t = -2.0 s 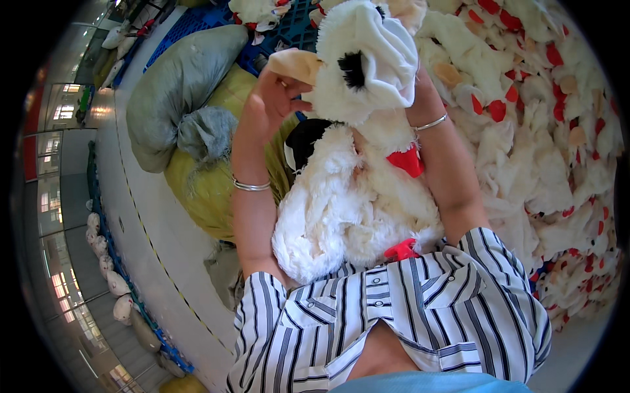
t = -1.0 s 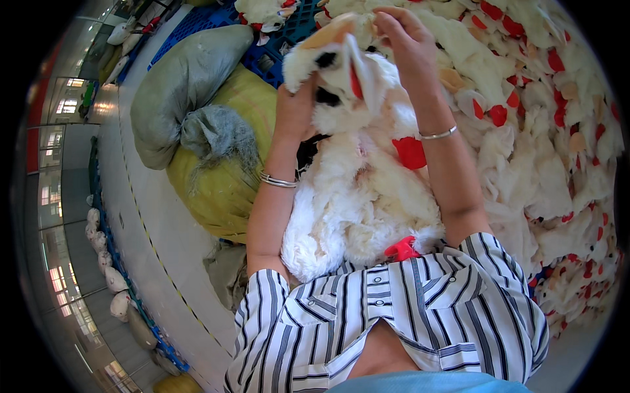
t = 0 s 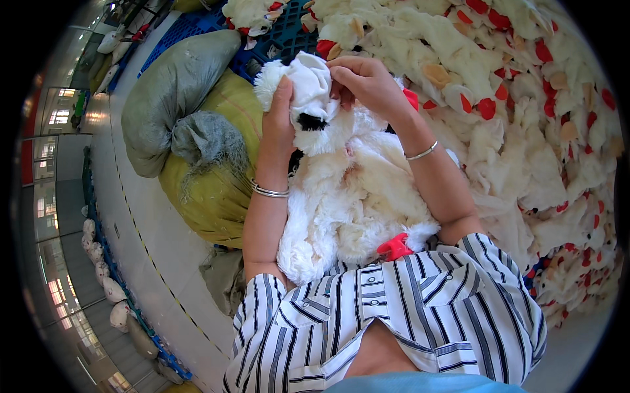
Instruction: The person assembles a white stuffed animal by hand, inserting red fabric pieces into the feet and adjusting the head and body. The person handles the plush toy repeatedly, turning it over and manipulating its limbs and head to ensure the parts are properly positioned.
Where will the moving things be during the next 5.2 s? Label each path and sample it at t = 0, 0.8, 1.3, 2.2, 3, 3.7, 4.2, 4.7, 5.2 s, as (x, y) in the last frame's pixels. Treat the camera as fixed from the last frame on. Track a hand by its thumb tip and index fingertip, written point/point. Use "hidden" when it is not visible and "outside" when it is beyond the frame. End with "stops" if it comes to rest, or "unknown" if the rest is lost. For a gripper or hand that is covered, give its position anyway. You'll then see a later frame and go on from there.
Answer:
white plush lamb skin with red feet: (330, 108) (335, 71) hidden hidden hidden hidden hidden hidden hidden
white plush lamb skin with red feet: (379, 182) (379, 182) (379, 182) (350, 89) (250, 96) (390, 116) (351, 138) (350, 142) (339, 157)
left hand: (283, 78)/(309, 70) (255, 53)/(258, 56) (287, 67)/(292, 73) (303, 90)/(304, 55) (180, 93)/(195, 67) (299, 72)/(300, 56) (389, 162)/(396, 109) (311, 110)/(309, 96) (150, 139)/(192, 122)
right hand: (333, 67)/(321, 74) outside/(380, 2) (387, 88)/(388, 69) (371, 104)/(360, 86) (366, 135)/(369, 127) (354, 103)/(360, 102) (322, 204)/(309, 188) (427, 78)/(411, 78) outside

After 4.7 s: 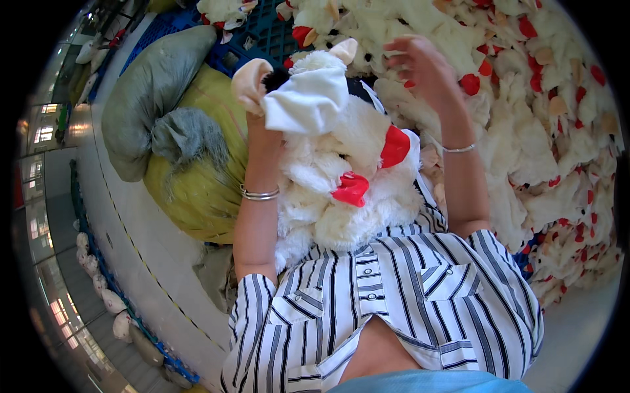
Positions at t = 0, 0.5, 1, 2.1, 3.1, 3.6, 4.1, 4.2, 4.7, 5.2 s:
white plush lamb skin with red feet: (325, 123) (295, 128) (302, 133) (311, 143) (309, 143) (312, 146) (299, 138) (284, 150) (312, 144) (309, 130)
left hand: (284, 95)/(281, 81) (113, 143)/(149, 118) (199, 147)/(204, 143) (297, 109)/(305, 106) (264, 110)/(279, 89) (293, 116)/(292, 93) (249, 97)/(244, 87) (181, 71)/(185, 64) (329, 171)/(321, 130) (325, 175)/(318, 148)
right hand: (404, 50)/(387, 52) outside (374, 24)/(371, 26) (329, 77)/(332, 81) (335, 102)/(321, 90) (324, 114)/(317, 101) (440, 46)/(399, 73) (525, 14)/(445, 1) (326, 91)/(318, 94) (359, 144)/(352, 141)

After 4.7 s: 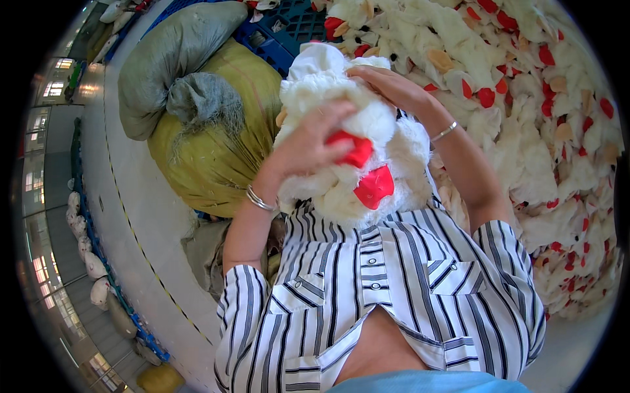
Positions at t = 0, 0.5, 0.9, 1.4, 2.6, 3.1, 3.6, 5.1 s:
white plush lamb skin with red feet: (337, 118) (334, 105) (342, 56) (360, 52) (472, 47) hidden hidden hidden
white plush lamb skin with red feet: hidden hidden (321, 143) (321, 143) (321, 143) (317, 144) (322, 109) (345, 127)
left hand: (349, 148)/(348, 107) (342, 153)/(339, 125) (238, 92)/(230, 78) unknown
right hand: (359, 72)/(348, 75) (379, 130)/(373, 126) (433, 56)/(427, 40) outside (492, 40)/(480, 38) (334, 124)/(330, 102) (396, 75)/(391, 75) (337, 57)/(336, 64)

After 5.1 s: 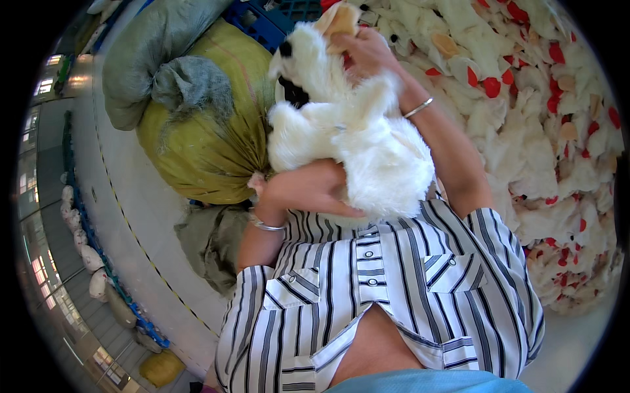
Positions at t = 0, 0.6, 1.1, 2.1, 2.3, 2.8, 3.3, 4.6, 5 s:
white plush lamb skin with red feet: (345, 118) (326, 106) (376, 109) (326, 87) (312, 101) (316, 105) (320, 100) (308, 108) (277, 120)
left hand: (354, 209)/(361, 174) (306, 73)/(286, 18) (327, 110)/(342, 50) (182, 57)/(179, 47) (204, 53)/(204, 43) (239, 84)/(239, 71) (287, 40)/(299, 42) (317, 57)/(326, 65) unknown
right hand: (336, 38)/(334, 45) outside/(325, 13) outside outside (401, 0)/outside (407, 8)/(390, 3) (432, 10)/outside (433, 64)/(416, 106) (386, 59)/(377, 98)

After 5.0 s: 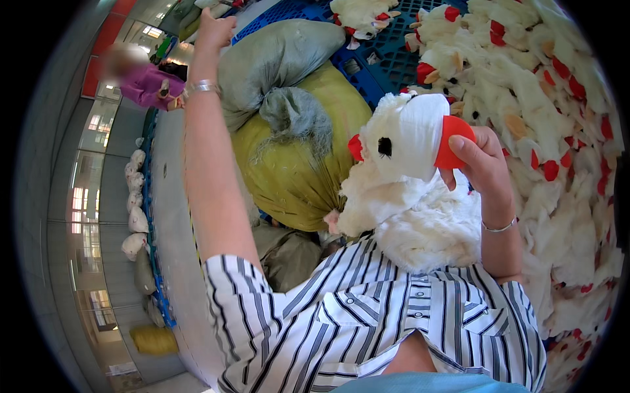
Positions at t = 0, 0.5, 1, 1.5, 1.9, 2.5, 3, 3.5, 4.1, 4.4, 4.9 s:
white plush lamb skin with red feet: (396, 162) (387, 174) (414, 155) (420, 164) (415, 172) (421, 162) (433, 160) (432, 160) stops
left hand: (242, 21)/(217, 9) (158, 190)/(151, 189) (357, 181)/(358, 145) (396, 188)/(397, 177) (344, 182)/(347, 169) (363, 169)/(366, 162) (393, 183)/(394, 182) (391, 191)/(395, 190) (388, 198)/(390, 168) (370, 191)/(376, 166) (367, 190)/(372, 163)
right hand: (453, 140)/(445, 165) (457, 134)/(449, 162) (474, 99)/(457, 121) (402, 169)/(393, 146) (421, 160)/(418, 157) (431, 179)/(432, 164) (399, 201)/(398, 181) (400, 195)/(402, 187) (404, 186)/(405, 186) (410, 178)/(410, 177) (414, 176)/(413, 175)

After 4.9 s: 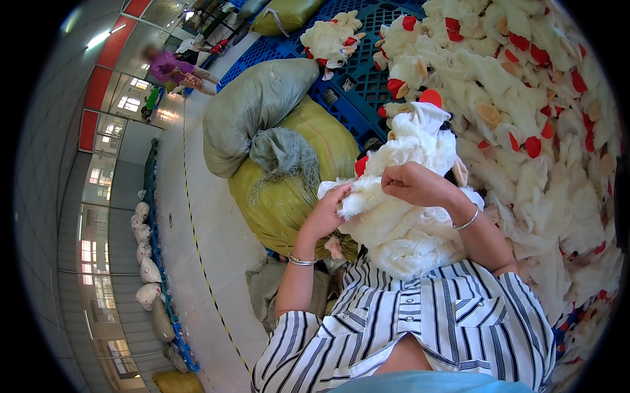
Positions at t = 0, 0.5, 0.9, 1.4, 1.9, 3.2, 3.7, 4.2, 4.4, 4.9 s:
left hand: (354, 213)/(354, 187) (355, 215)/(356, 190) (353, 214)/(357, 191) (356, 215)/(356, 192) (341, 211)/(340, 202) (351, 186)/(345, 161) (350, 175)/(358, 167) (381, 200)/(381, 187) (397, 180)/(380, 134) (384, 178)/(378, 167)
right hand: (390, 190)/(390, 190) (390, 192)/(389, 192) (389, 193)/(389, 192) (389, 192)/(387, 191) (395, 179)/(395, 180) (388, 170)/(381, 161) (412, 151)/(405, 135) (427, 138)/(425, 124) (409, 158)/(405, 142) (407, 166)/(423, 163)

